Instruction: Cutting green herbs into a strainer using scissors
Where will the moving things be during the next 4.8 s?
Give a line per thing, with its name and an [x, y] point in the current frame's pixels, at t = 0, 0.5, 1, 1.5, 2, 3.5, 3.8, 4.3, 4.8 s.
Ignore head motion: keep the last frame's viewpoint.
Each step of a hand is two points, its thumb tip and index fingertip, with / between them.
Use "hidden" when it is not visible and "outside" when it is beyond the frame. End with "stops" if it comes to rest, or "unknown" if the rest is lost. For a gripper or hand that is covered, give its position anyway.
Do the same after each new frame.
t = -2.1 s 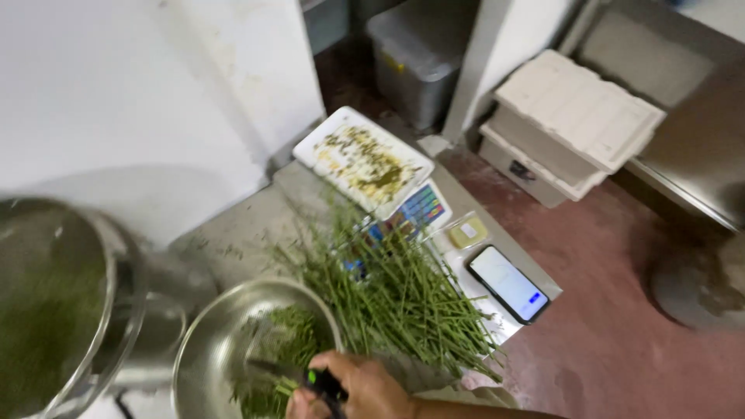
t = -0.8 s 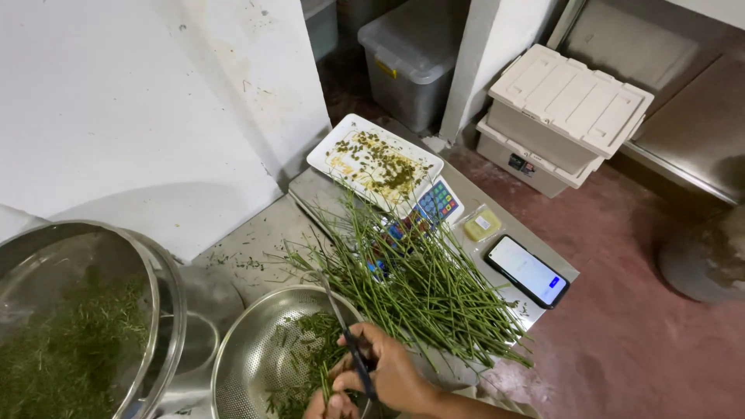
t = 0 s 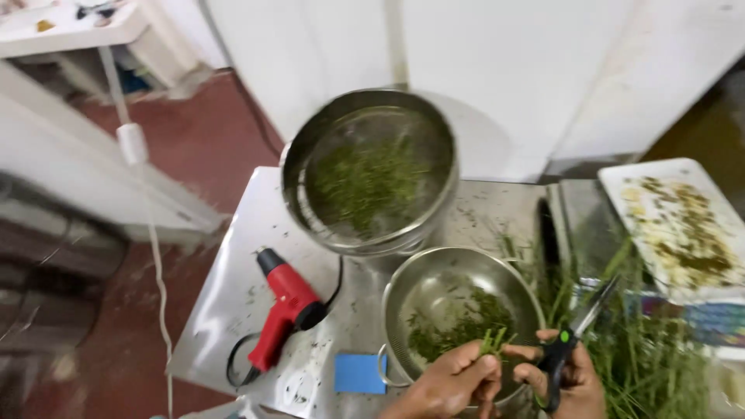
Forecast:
black scissors with green pivot: [565, 339] [529, 346] [518, 355] [535, 404] [507, 391] [508, 390] [501, 386] stops
small bunch of green herb stems: [492, 346] [501, 363] [490, 357] [468, 335] [474, 350] [471, 364] [469, 363] [464, 362] [460, 361]
left hand: [494, 356]/[491, 377] [495, 382]/[505, 380] [482, 377]/[477, 385] [466, 343]/[469, 359] [472, 360]/[458, 374] [469, 347]/[469, 362] [475, 362]/[476, 379] [472, 362]/[471, 376] [457, 351]/[459, 368]
right hand: [521, 363]/[537, 337] [497, 372]/[511, 347] [489, 362]/[508, 338] outside/[533, 365] outside/[491, 399] outside/[505, 409] outside/[502, 403] outside/[495, 404] [474, 413]/[484, 401]

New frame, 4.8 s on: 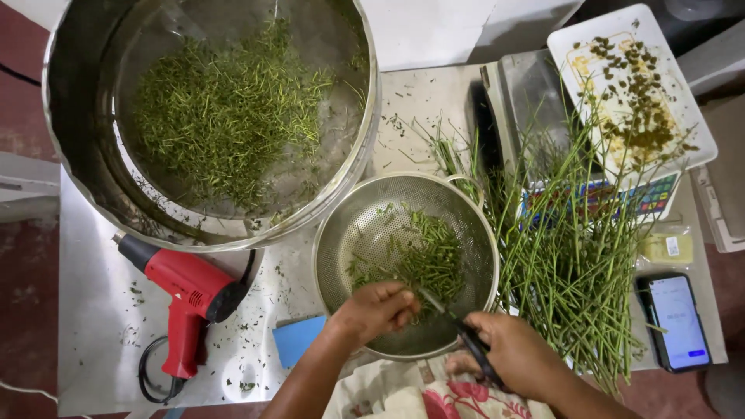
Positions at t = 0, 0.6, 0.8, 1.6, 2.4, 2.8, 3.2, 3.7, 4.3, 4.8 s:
black scissors with green pivot: [461, 326] [483, 319] [480, 323] [472, 330] [454, 326] [450, 323] [448, 324] [461, 321] [507, 326] [501, 363]
small bunch of green herb stems: [417, 304] [415, 276] hidden hidden hidden hidden hidden hidden hidden hidden
left hand: [412, 294]/[417, 311] [410, 280]/[422, 270] [409, 284]/[417, 263] [402, 280]/[403, 269] [417, 300]/[424, 309] [418, 305]/[422, 313] [413, 302]/[411, 315] [395, 285]/[398, 278] [450, 289]/[443, 270] [430, 343]/[435, 317]
right hand: [444, 368]/[450, 346] [467, 358]/[473, 339] [464, 363]/[471, 342] [455, 379]/[465, 339] [439, 379]/[459, 334] [438, 373]/[461, 335] [438, 368]/[462, 345] [445, 360]/[461, 323] [483, 369]/[504, 319] [468, 389]/[482, 325]

